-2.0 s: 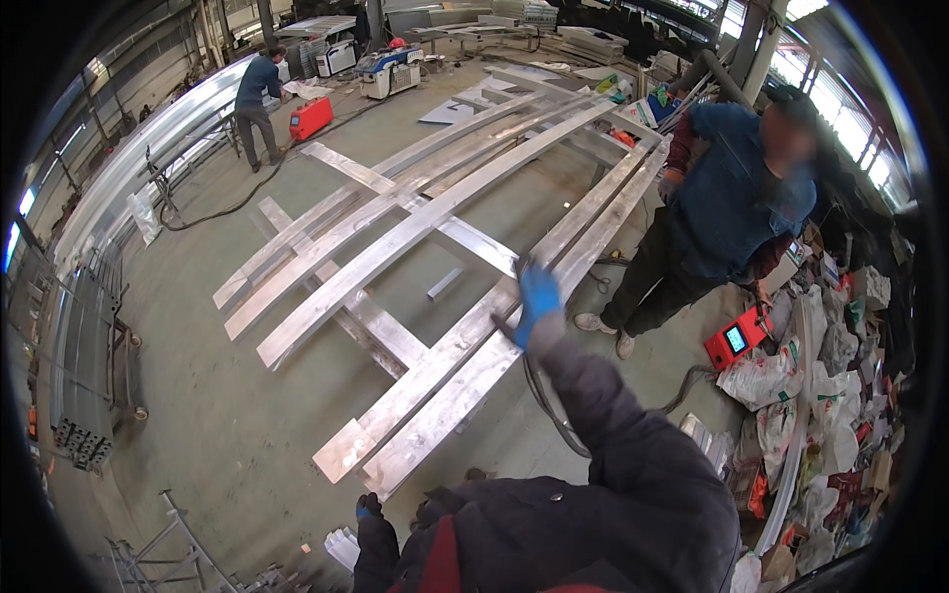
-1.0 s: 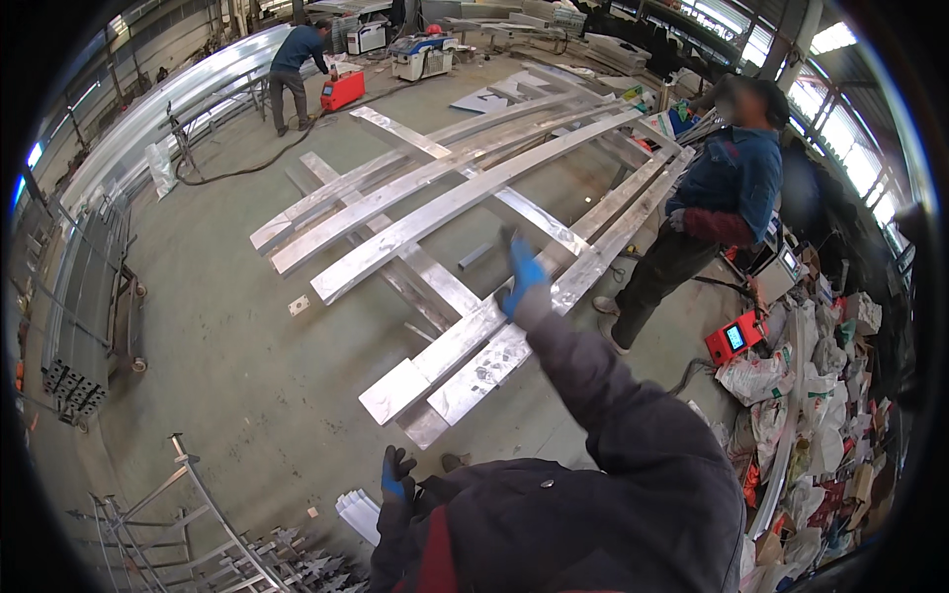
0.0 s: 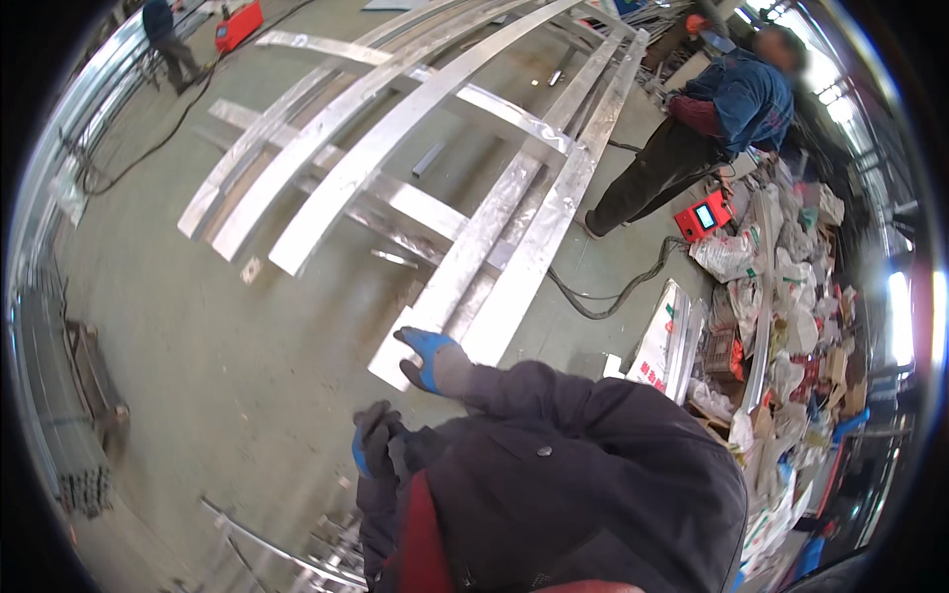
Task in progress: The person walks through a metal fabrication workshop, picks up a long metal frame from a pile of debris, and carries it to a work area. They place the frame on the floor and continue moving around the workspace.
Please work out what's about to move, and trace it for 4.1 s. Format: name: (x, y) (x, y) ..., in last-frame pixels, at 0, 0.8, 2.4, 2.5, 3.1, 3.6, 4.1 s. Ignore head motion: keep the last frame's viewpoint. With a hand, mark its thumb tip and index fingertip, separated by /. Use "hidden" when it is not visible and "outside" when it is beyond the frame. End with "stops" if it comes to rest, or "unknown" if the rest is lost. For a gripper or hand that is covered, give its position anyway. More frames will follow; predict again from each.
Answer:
left hand: (381, 434)/(382, 412) (185, 369)/(204, 367) (59, 304)/(66, 303) (58, 301)/(65, 300) (80, 198)/(84, 192) (114, 122)/(121, 117) (156, 59)/(164, 54)
right hand: (403, 364)/(398, 333) (285, 327)/(303, 336) (97, 266)/(104, 262) (102, 262)/(109, 257) (164, 221)/(174, 221) (177, 158)/(184, 163) (184, 115)/(190, 121)

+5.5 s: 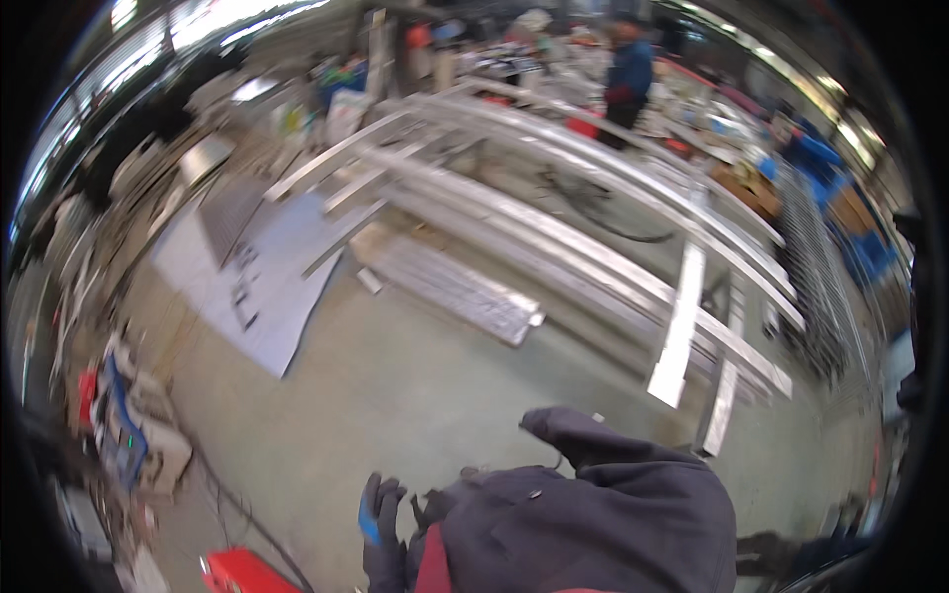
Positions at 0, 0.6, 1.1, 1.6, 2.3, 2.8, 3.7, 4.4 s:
left hand: (391, 492)/(376, 472) (345, 425)/(311, 373) (292, 347)/(270, 306) (213, 310)/(202, 277) (179, 268)/(187, 250) (121, 293)/(122, 283) (115, 271)/(117, 273) (106, 279)/(108, 281)
right hand: (504, 442)/(507, 438) (306, 407)/(308, 400) (247, 378)/(254, 372) (203, 330)/(210, 329) (199, 317)/(207, 317) (165, 289)/(170, 289) (148, 266)/(153, 267) (125, 268)/(130, 267)

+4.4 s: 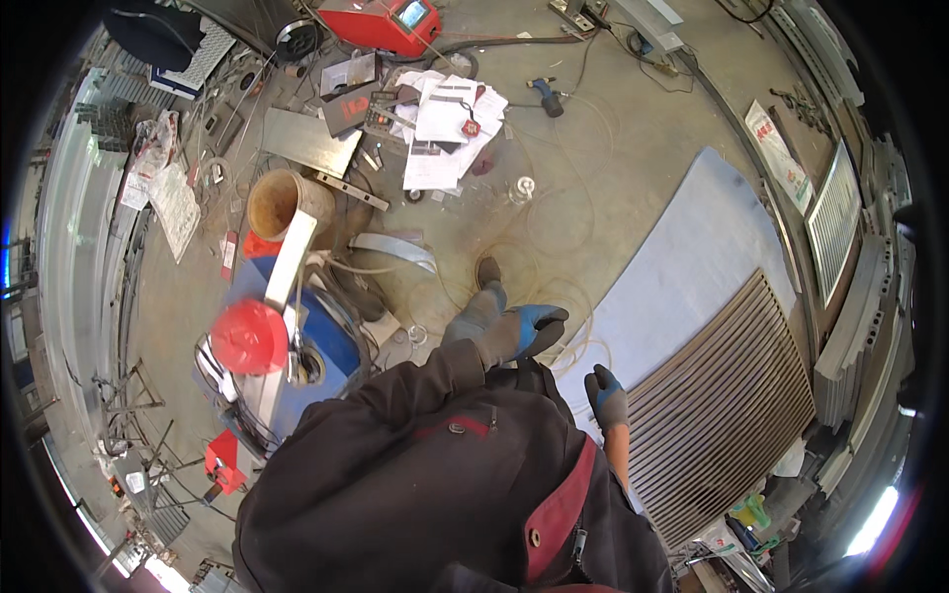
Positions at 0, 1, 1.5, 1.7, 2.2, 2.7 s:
left hand: (549, 336)/(554, 315) (648, 109)/(645, 122) (736, 58)/(731, 66) (720, 21)/(718, 29) outside (703, 2)/(699, 8)
right hand: (590, 378)/(599, 369) (694, 195)/(694, 200) (732, 111)/(730, 118) (730, 97)/(730, 107) (694, 32)/(699, 44) outside

